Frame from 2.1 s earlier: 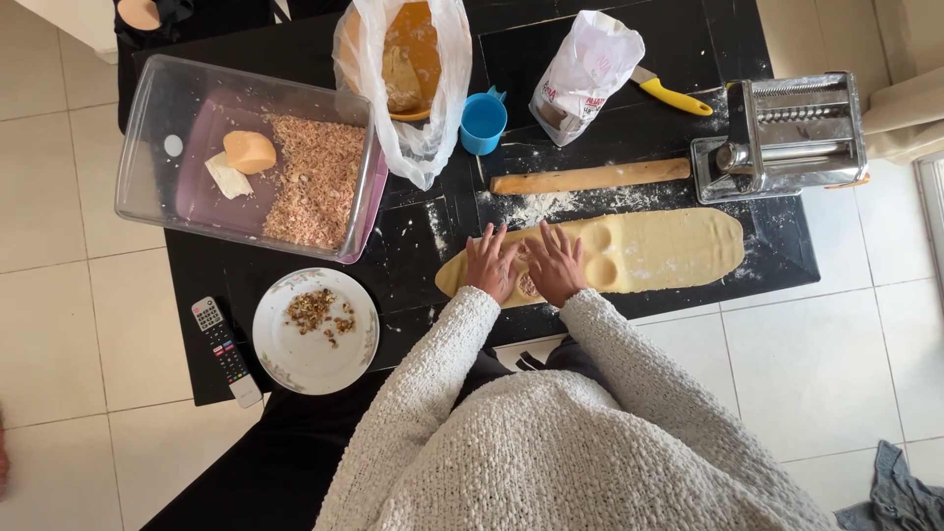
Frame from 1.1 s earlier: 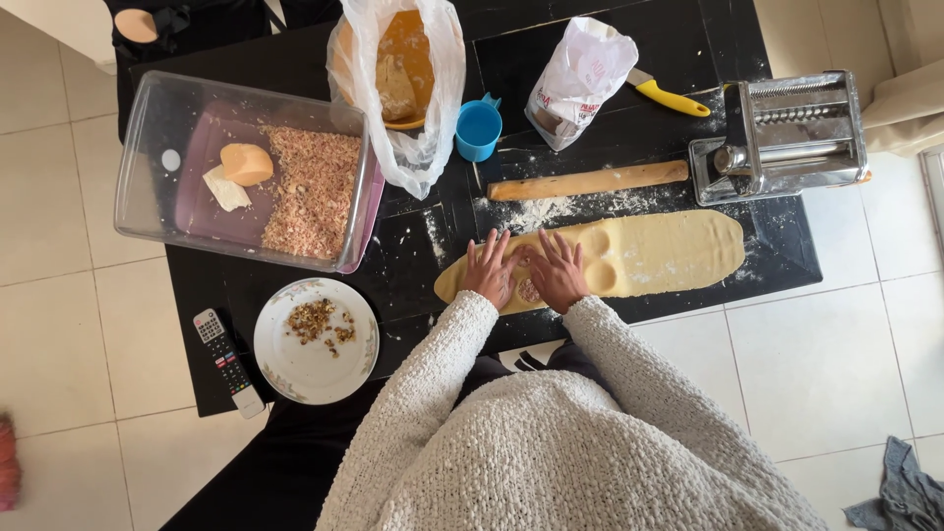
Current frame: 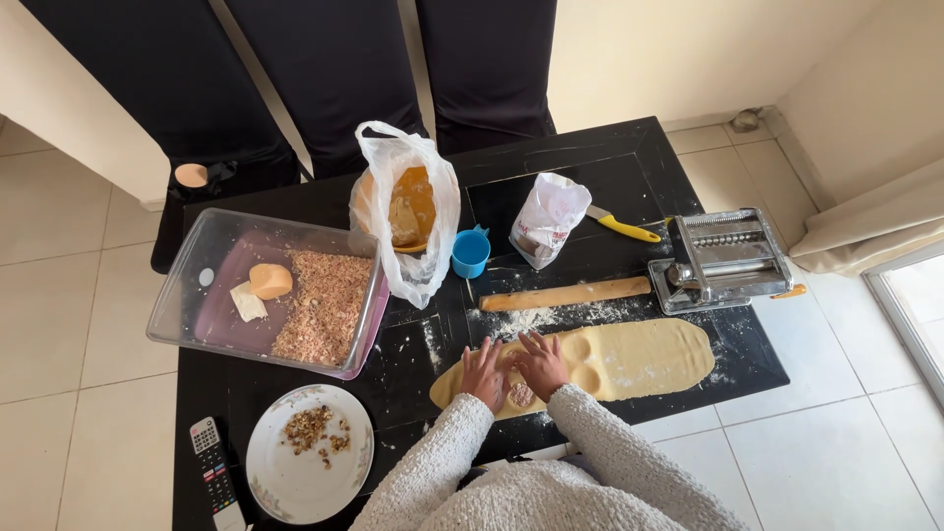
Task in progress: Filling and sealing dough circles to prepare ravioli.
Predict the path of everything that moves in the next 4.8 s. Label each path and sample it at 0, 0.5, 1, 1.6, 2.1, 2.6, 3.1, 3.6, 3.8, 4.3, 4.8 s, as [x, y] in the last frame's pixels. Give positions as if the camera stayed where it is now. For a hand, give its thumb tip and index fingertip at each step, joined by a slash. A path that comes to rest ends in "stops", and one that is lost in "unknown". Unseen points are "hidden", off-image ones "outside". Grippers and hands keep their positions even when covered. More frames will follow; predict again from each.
right hand: [517, 367]/[512, 360] [512, 363]/[514, 360] [522, 365]/[520, 356] [522, 381]/[518, 364] [524, 383]/[518, 357] [524, 382]/[518, 358] [530, 384]/[524, 358] [521, 384]/[521, 353] stops

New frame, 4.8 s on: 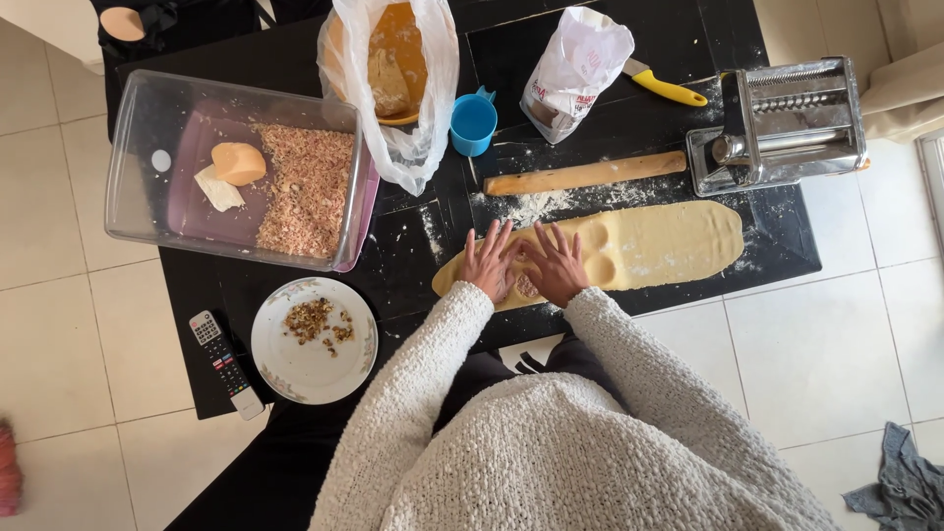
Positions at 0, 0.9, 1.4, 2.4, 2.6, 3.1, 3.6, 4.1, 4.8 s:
left hand: [517, 271]/[520, 235] [513, 280]/[507, 265] [519, 286]/[521, 263] [518, 282]/[514, 268] [514, 280]/[514, 260] [519, 274]/[512, 255] [524, 275]/[516, 259] [455, 274]/[443, 257] [359, 281]/[342, 251]
right hand: [525, 272]/[522, 242] [538, 272]/[529, 258] [542, 279]/[530, 266] [540, 271]/[526, 254] [538, 276]/[521, 254] [550, 255]/[543, 240] [543, 266]/[530, 253] [466, 260]/[451, 252] [422, 258]/[415, 266]

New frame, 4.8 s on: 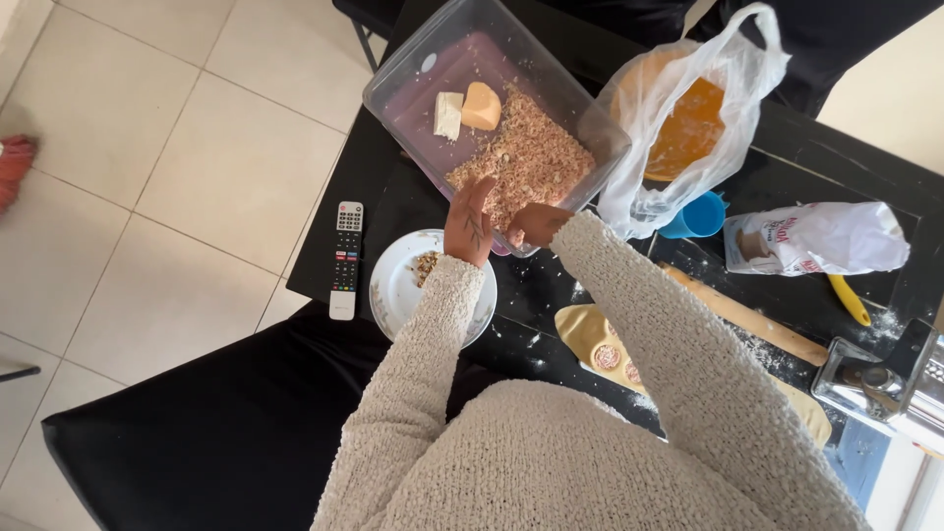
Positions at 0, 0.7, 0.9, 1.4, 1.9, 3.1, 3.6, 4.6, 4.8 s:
small metal spoon: hidden hidden [523, 203] [504, 187] [505, 186] [562, 173] [592, 188] [694, 318] [657, 330]
left hand: [478, 215]/[490, 179] [485, 216]/[493, 177] [479, 214]/[491, 178] [478, 205]/[477, 168] [481, 205]/[474, 171] [501, 207]/[485, 172] [530, 221]/[510, 178] [630, 303]/[628, 263] [612, 314]/[606, 273]
right hand: [523, 236]/[509, 238] [531, 231]/[524, 235] [524, 180]/[528, 189] [506, 182]/[505, 183] [505, 182]/[501, 186] [592, 158]/[571, 162] [628, 184]/[607, 178] [738, 331]/[722, 320] [699, 340]/[684, 330]

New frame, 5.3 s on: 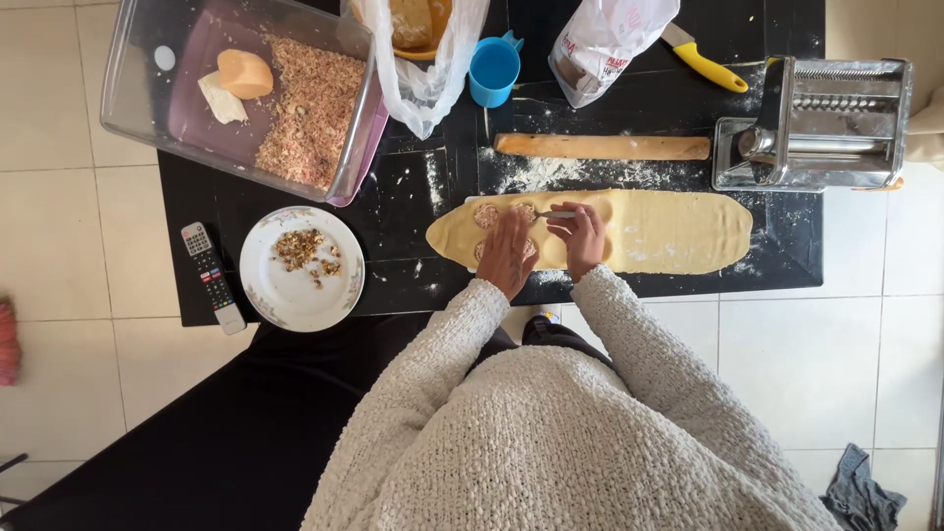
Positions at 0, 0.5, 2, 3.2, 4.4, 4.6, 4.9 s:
small metal spoon: [552, 215] [554, 220] [557, 229] [518, 170] hidden hidden hidden
left hand: [538, 257]/[520, 214] [532, 252]/[537, 213] [530, 257]/[531, 220] [397, 180]/[399, 163] [376, 189]/[372, 166] [432, 193]/[431, 175] [459, 197]/[464, 190]
right hand: [582, 208]/[566, 204] [580, 212]/[565, 209] [581, 219]/[568, 218] [571, 157]/[554, 156] [531, 181]/[530, 178] [528, 192]/[531, 191] [522, 192]/[526, 190]

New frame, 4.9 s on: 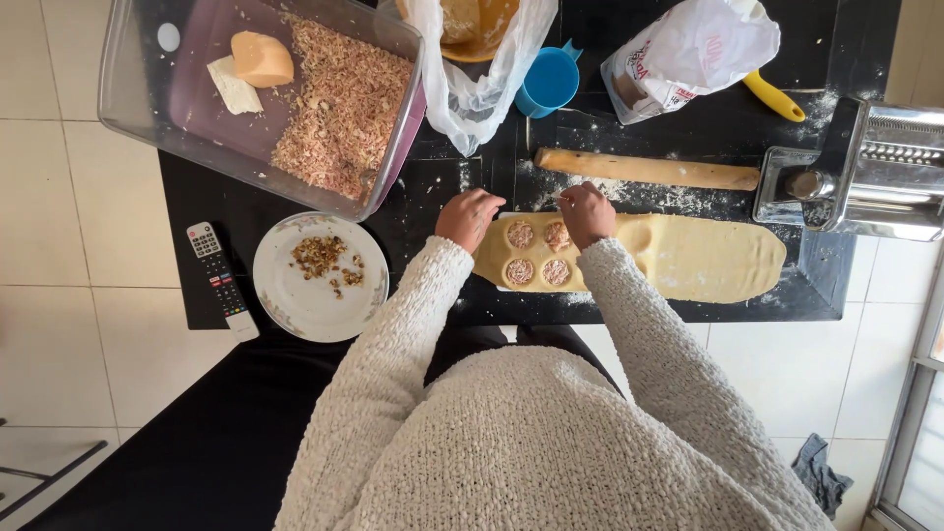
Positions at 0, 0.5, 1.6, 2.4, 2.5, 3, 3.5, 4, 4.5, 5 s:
left hand: [495, 207]/[501, 200] [511, 206]/[518, 207] [517, 210]/[513, 209] [521, 221]/[515, 217] [519, 217]/[514, 214] [558, 258]/[546, 252] [552, 251]/[552, 241] [551, 252]/[545, 249] [543, 249]/[551, 244] [537, 255]/[544, 254]
right hand: [559, 199]/[564, 197] [573, 205]/[575, 204] [568, 245]/[572, 243] [566, 251]/[571, 248] [567, 251]/[571, 248] [566, 255]/[561, 247] [569, 265]/[562, 250] [567, 271]/[559, 254] stops

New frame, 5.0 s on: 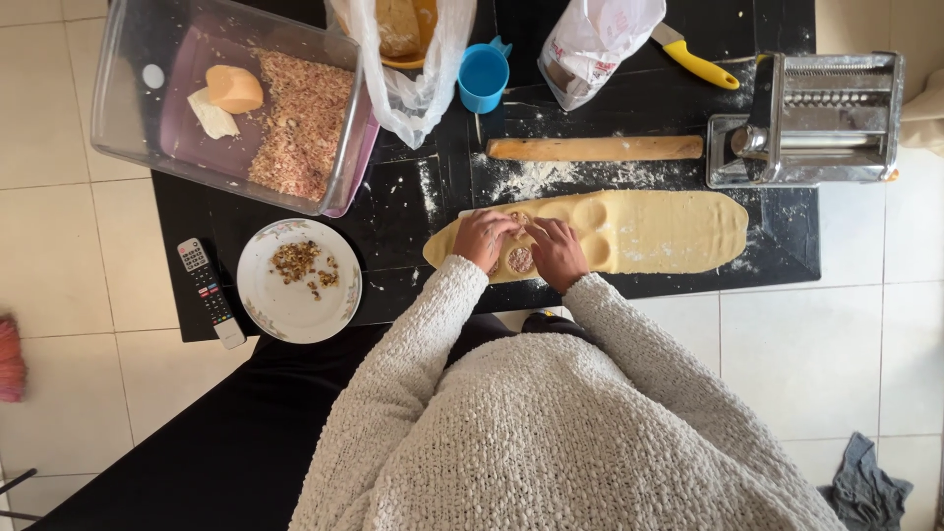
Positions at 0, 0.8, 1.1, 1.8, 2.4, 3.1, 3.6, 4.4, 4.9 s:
left hand: [506, 229]/[512, 227] [491, 244]/[503, 223] [488, 246]/[498, 223] [479, 242]/[486, 217] [459, 233]/[458, 199] [474, 239]/[472, 195] [473, 240]/[475, 198] [470, 241]/[470, 201] [469, 243]/[466, 202]
right hand: [533, 245]/[526, 225] [524, 269]/[514, 242] [521, 265]/[514, 230] [508, 264]/[501, 231] [492, 211]/[494, 204] [489, 203]/[492, 201] [537, 226]/[537, 221] [519, 251]/[513, 237] [499, 249]/[501, 243]

